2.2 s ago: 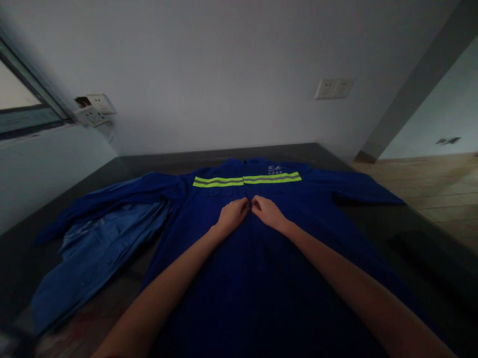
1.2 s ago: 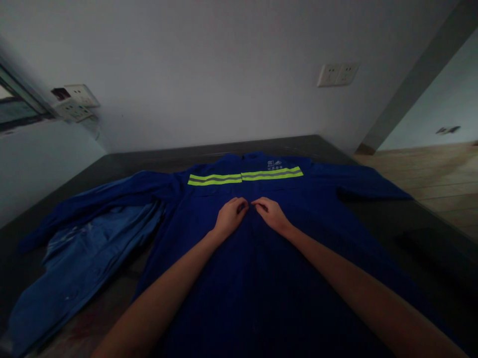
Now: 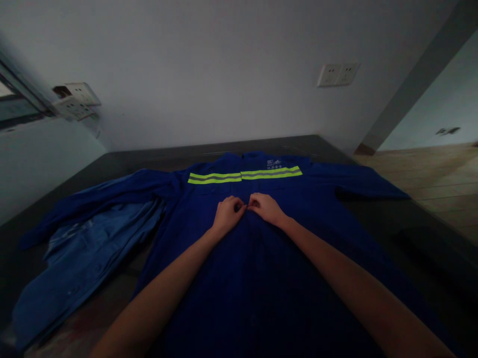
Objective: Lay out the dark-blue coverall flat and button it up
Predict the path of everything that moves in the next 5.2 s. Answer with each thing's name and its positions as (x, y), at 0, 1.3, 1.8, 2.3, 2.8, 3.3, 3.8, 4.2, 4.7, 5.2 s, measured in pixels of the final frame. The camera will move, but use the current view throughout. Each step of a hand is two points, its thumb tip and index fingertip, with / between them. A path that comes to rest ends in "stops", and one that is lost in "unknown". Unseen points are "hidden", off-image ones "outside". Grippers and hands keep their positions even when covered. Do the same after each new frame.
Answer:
dark-blue coverall with reflective stripe: (247, 233) (248, 234) (247, 234) (248, 234) (248, 236) (248, 244) stops
left hand: (245, 207)/(244, 209) (246, 209)/(243, 211) (243, 206)/(243, 206) (243, 208)/(244, 199) (243, 208)/(245, 200) (244, 209)/(246, 202) (247, 244)/(250, 239) (247, 253)/(248, 248) (251, 253)/(249, 254) (249, 252)/(253, 254)
right hand: (249, 208)/(251, 208) (248, 203)/(251, 205) (249, 204)/(249, 206) (251, 204)/(251, 206) (249, 205)/(251, 206) (252, 215)/(251, 216) (253, 256)/(262, 254) (254, 256)/(262, 253) (262, 252)/(262, 254) (261, 250)/(259, 250)

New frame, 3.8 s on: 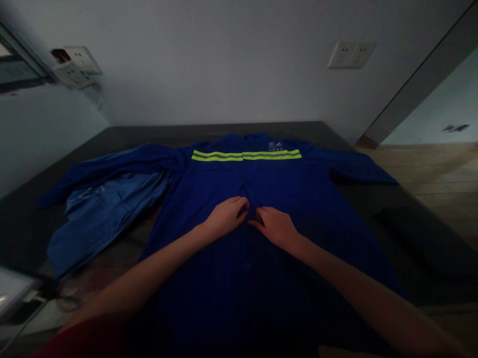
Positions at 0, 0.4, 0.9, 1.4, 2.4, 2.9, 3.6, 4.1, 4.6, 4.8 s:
left hand: (245, 211)/(248, 208) (244, 219)/(245, 215) (248, 219)/(246, 220) stops
right hand: (250, 221)/(258, 221) (250, 221)/(257, 220) (257, 219)/(258, 221) (257, 216)/(255, 216) (253, 219)/(254, 217) (255, 217)/(253, 218) (253, 217)/(255, 216) (254, 214)/(257, 217) (252, 214)/(258, 216) (251, 212)/(259, 215)

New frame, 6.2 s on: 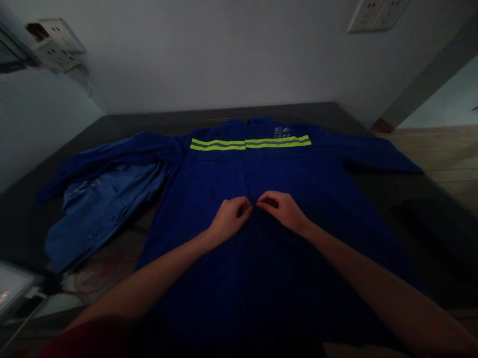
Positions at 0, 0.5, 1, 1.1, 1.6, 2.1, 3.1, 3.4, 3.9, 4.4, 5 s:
dark-blue coverall with reflective stripe: (251, 204) (251, 206) (249, 206) (250, 204) (250, 194) (249, 189) (251, 201) (251, 200) (252, 202) (252, 201) (252, 205)
left hand: (251, 208)/(250, 213) (249, 214)/(250, 207) (202, 180)/(203, 170) (202, 179)/(202, 168) (204, 170)/(205, 159) (210, 173)/(213, 164) (253, 242)/(252, 235) (255, 246)/(252, 241) (257, 241)/(256, 240) (256, 244)/(255, 242) (257, 238)/(255, 237)
right hand: (257, 204)/(259, 207) (256, 211)/(258, 211) (312, 178)/(313, 168) (310, 180)/(311, 168) (304, 169)/(304, 159) (302, 167)/(301, 160) (268, 247)/(265, 244) (270, 245)/(266, 243) (267, 243)/(266, 240) (272, 240)/(263, 237) (274, 240)/(267, 233)

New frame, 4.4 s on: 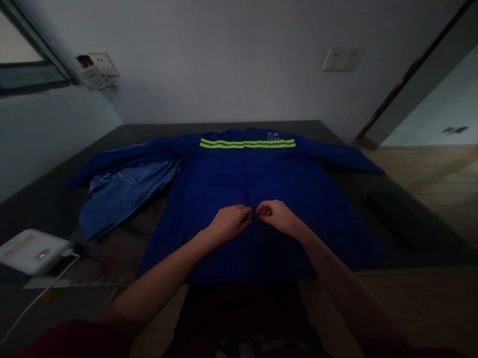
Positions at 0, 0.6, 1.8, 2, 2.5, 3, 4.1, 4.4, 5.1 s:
right hand: (262, 218)/(255, 216) (263, 213)/(258, 208) (258, 208)/(255, 207) (258, 210)/(255, 208) stops

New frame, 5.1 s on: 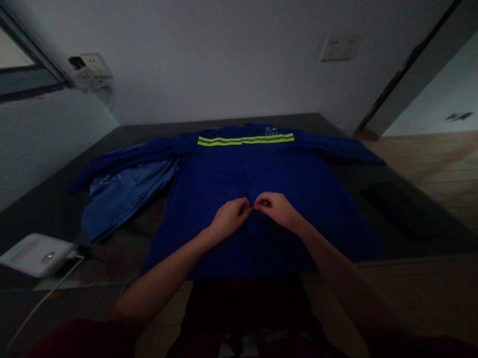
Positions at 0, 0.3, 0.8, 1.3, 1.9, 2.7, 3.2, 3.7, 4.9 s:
left hand: (250, 209)/(248, 213) (250, 207)/(247, 214) (246, 234)/(248, 230) (247, 247)/(254, 239) (254, 251)/(253, 245) (258, 252)/(258, 254) (259, 249)/(257, 251) (256, 250)/(256, 253) (253, 249)/(257, 251)
right hand: (255, 207)/(255, 208) (257, 201)/(257, 204) (254, 261)/(255, 246) (262, 253)/(258, 249) (274, 238)/(274, 235) (269, 246)/(262, 241) (268, 245)/(264, 246) (269, 249)/(261, 245) (266, 247)/(263, 246)

